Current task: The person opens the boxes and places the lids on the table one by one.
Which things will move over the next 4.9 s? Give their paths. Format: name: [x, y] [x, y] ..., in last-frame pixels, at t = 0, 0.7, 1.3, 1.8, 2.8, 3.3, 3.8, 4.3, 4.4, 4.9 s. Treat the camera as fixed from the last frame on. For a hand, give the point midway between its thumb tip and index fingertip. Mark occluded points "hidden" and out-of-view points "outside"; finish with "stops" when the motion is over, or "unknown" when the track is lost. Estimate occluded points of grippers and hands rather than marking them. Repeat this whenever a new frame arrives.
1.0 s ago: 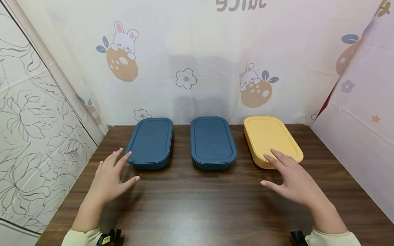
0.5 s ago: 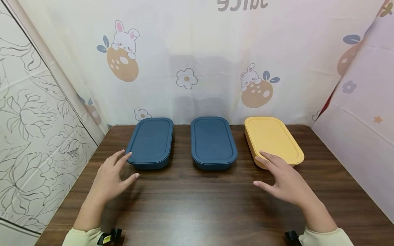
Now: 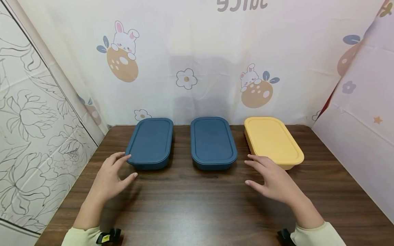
left hand: [137, 166] [137, 164] [137, 161] [136, 158] [130, 154] [129, 153] [128, 152] stops
right hand: [253, 173] [235, 173] [222, 172] [210, 172] [192, 168] [186, 164] [180, 163] [176, 160] [176, 158] [171, 152]

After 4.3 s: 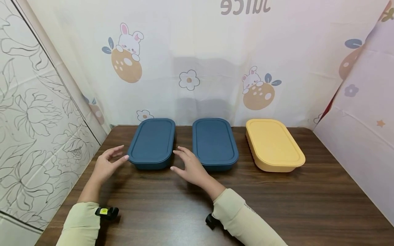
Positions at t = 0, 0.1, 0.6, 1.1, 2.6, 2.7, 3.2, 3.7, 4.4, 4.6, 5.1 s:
dark blue box: [153, 150] [153, 150] [153, 150] [153, 150] [152, 151] [152, 151] [152, 153] [152, 155] [151, 158] stops
dark blue lid: [153, 140] [153, 140] [153, 140] [153, 140] [152, 141] [152, 141] [152, 143] [152, 145] [151, 148] stops
left hand: [130, 151] [130, 151] [130, 149] [132, 148] [135, 149] [135, 149] [135, 151] [135, 153] [135, 157] stops
right hand: [178, 160] [178, 159] [173, 152] [175, 149] [174, 149] [174, 149] [174, 151] [174, 154] [174, 157] stops

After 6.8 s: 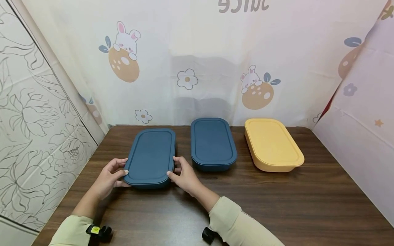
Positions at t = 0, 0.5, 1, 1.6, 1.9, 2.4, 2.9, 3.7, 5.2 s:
left hand: [134, 167] [134, 169] [135, 169] [136, 171] [136, 172] [138, 172] [137, 173] [137, 163] [140, 159]

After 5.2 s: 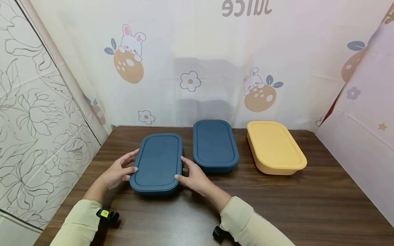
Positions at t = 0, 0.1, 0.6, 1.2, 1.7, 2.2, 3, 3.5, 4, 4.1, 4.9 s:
dark blue box: [158, 170] [158, 170] [158, 170] [159, 172] [161, 174] [162, 175] [164, 178] stops
dark blue lid: [158, 161] [158, 161] [158, 161] [159, 163] [161, 165] [162, 166] [164, 169] [165, 171] stops
left hand: [143, 160] [143, 160] [143, 160] [145, 162] [147, 164] [148, 165] [150, 168] stops
right hand: [183, 167] [183, 167] [183, 167] [186, 169] [187, 170] [189, 173] [192, 175] [193, 176] [194, 178] unknown

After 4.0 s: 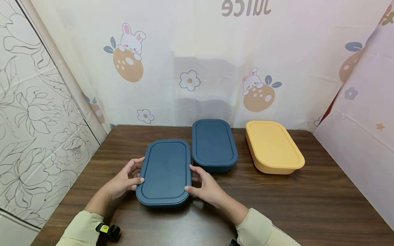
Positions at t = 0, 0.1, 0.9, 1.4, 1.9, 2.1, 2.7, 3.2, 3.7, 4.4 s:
left hand: [150, 170] [150, 170] [150, 170] [150, 171] [155, 171] [158, 174] [168, 178] [174, 185] [182, 194] [183, 199]

